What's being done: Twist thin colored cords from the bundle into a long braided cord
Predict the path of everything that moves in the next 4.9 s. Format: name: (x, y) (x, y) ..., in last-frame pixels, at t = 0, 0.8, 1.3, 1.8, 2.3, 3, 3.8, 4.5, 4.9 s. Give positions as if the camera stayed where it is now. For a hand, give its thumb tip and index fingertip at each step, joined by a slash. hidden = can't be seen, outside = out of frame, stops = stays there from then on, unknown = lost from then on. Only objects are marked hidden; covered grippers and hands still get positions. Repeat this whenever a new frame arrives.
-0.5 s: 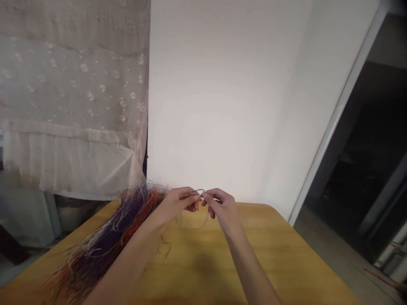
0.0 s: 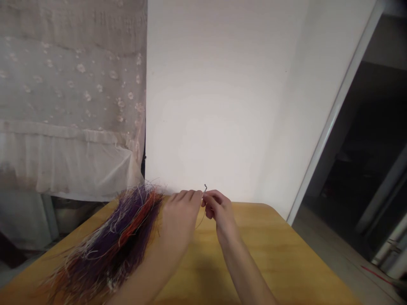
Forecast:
thin purple twisted cord: (204, 194) (232, 184) (201, 195) (203, 198) (200, 200) (172, 178) (196, 196) (196, 195) (200, 197)
left hand: (197, 198)/(203, 201) (193, 201)/(192, 202) (199, 199)/(198, 205) (198, 199)/(198, 204) (201, 198)/(198, 202) (173, 177)/(169, 180) (199, 193)/(196, 201) (198, 196)/(196, 203) (198, 198)/(198, 203)
right hand: (205, 193)/(205, 199) (235, 182)/(234, 186) (204, 193)/(202, 196) (208, 195)/(207, 190) (208, 196)/(205, 194) (206, 225)/(197, 227) (201, 197)/(200, 204) (201, 197)/(200, 201) (202, 196)/(201, 200)

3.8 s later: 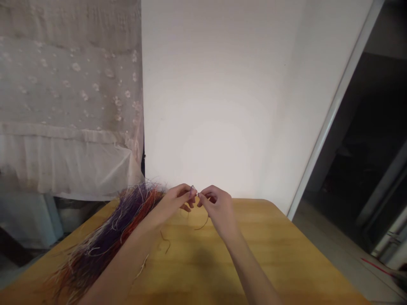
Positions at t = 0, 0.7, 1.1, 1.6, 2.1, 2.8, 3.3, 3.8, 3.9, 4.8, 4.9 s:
thin purple twisted cord: (196, 192) (196, 192) (200, 194) (212, 188) (225, 183) (200, 195) (197, 192) (197, 194) (198, 193) (154, 175) (153, 174)
left hand: (198, 190)/(196, 197) (198, 193)/(196, 200) (198, 195)/(198, 200) (203, 209)/(211, 212) (192, 205)/(192, 209) (198, 197)/(197, 203) (194, 195)/(191, 202) (198, 194)/(193, 200) (198, 194)/(192, 199) (152, 170)/(154, 173) (153, 170)/(155, 172)
right hand: (200, 193)/(199, 200) (201, 193)/(199, 198) (202, 192)/(201, 197) (213, 185)/(212, 189) (226, 181)/(225, 185) (200, 190)/(200, 193) (202, 195)/(204, 189) (203, 196)/(201, 195) (207, 194)/(204, 194) (186, 239)/(185, 241) (189, 228)/(186, 230)

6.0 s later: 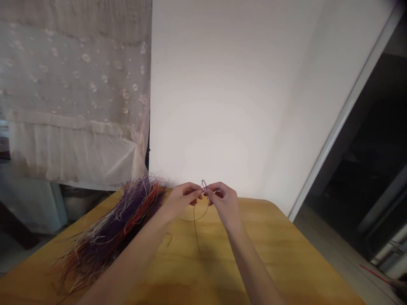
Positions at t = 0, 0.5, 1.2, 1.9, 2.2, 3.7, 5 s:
thin purple twisted cord: (205, 189) (201, 188) (207, 189) (223, 186) (217, 187) (203, 188) (205, 188)
left hand: (205, 190)/(203, 193) (201, 190)/(200, 193) (200, 187)/(201, 192) (210, 212)/(208, 212) (190, 197)/(194, 196) (203, 189)/(202, 198) (203, 187)/(202, 193)
right hand: (208, 189)/(206, 190) (206, 188)/(205, 190) (208, 188)/(207, 191) (223, 182)/(222, 185) (217, 184)/(217, 187) (206, 187)/(205, 193) (207, 193)/(207, 186)

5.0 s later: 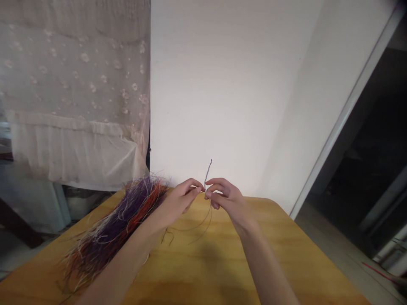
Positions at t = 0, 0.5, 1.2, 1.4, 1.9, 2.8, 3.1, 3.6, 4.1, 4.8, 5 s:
thin purple twisted cord: (205, 187) (206, 188) (200, 191) (196, 186) (187, 178) (203, 184) (203, 184) (206, 186) (206, 188) (227, 180) (228, 179)
left hand: (204, 186)/(203, 192) (206, 191)/(207, 194) (203, 193)/(201, 198) (199, 188)/(198, 192) (189, 178)/(189, 182) (205, 185)/(202, 187) (204, 186)/(202, 188) (206, 190)/(205, 196) (201, 190)/(202, 195) (221, 259)/(216, 269) (232, 263)/(228, 283)
right hand: (208, 192)/(208, 185) (209, 192)/(209, 185) (213, 194)/(212, 199) (199, 202)/(195, 206) (189, 232)/(198, 243) (206, 191)/(205, 198) (211, 190)/(210, 195) (207, 188)/(207, 191) (207, 188)/(208, 193) (228, 179)/(228, 182) (228, 178)/(228, 181)

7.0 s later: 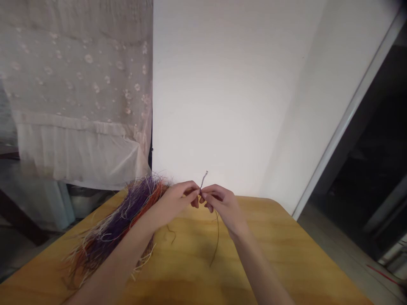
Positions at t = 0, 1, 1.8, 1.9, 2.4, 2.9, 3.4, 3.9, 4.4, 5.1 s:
thin purple twisted cord: (200, 191) (198, 189) (194, 188) (193, 185) (195, 186) (199, 189) (207, 184) (203, 184) (204, 187) (212, 184)
left hand: (201, 191)/(203, 198) (202, 190)/(199, 193) (198, 186)/(196, 186) (197, 185)/(195, 184) (199, 184)/(192, 187) (198, 186)/(196, 186) (205, 189)/(207, 188) (205, 186)/(203, 189) (203, 189)/(202, 193) (207, 191)/(205, 197)
right hand: (204, 192)/(201, 194) (211, 192)/(202, 191) (200, 202)/(192, 199) (206, 197)/(200, 195) (203, 200)/(198, 201) (213, 193)/(208, 196) (212, 190)/(211, 195) (210, 190)/(210, 197) (210, 190)/(210, 194) (215, 184)/(210, 188)

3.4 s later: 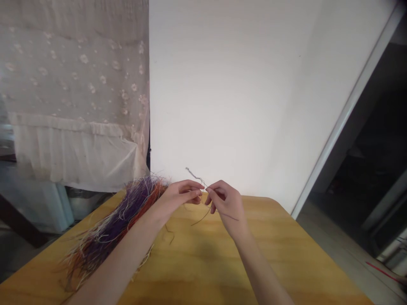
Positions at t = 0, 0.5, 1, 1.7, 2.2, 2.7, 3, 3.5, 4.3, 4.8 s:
thin purple twisted cord: (204, 184) (200, 184) (201, 187) (209, 184) (206, 183) (206, 184) (206, 185) (210, 186) (214, 181) (201, 184)
left hand: (202, 189)/(204, 188) (202, 186)/(200, 189) (200, 189)/(199, 193) (204, 191)/(203, 197) (203, 185)/(201, 191) (203, 189)/(202, 193) (202, 191)/(201, 195) (203, 194)/(208, 197) (199, 185)/(205, 192) (196, 191)/(194, 201)
right hand: (209, 190)/(208, 195) (207, 190)/(207, 197) (207, 189)/(208, 194) (212, 183)/(208, 188) (211, 186)/(211, 189) (208, 186)/(209, 190) (208, 187)/(208, 191) (211, 186)/(211, 190) (216, 181)/(215, 186) (204, 188)/(201, 188)

